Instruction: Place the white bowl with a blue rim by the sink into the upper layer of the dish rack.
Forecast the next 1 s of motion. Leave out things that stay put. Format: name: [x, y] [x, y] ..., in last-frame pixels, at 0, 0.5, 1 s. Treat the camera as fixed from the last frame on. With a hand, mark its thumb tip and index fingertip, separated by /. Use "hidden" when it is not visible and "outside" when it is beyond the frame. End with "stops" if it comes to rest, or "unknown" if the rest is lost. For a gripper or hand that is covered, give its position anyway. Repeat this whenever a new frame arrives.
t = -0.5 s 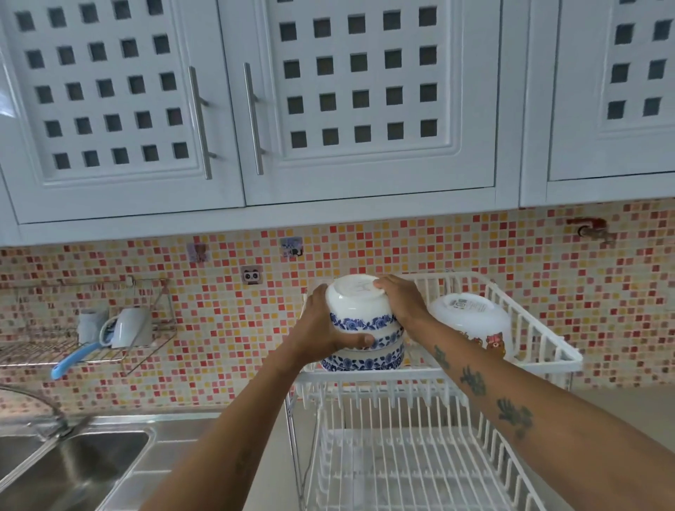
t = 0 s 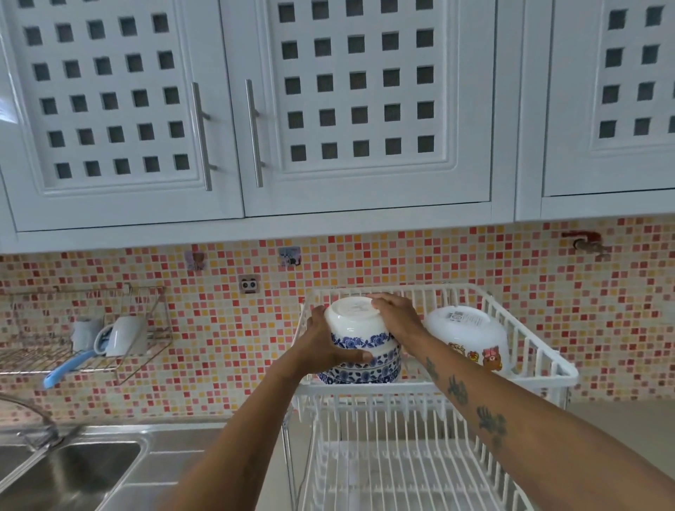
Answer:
left hand: [369, 356]/[328, 307] [345, 295]/[335, 324] [348, 303]/[330, 319]

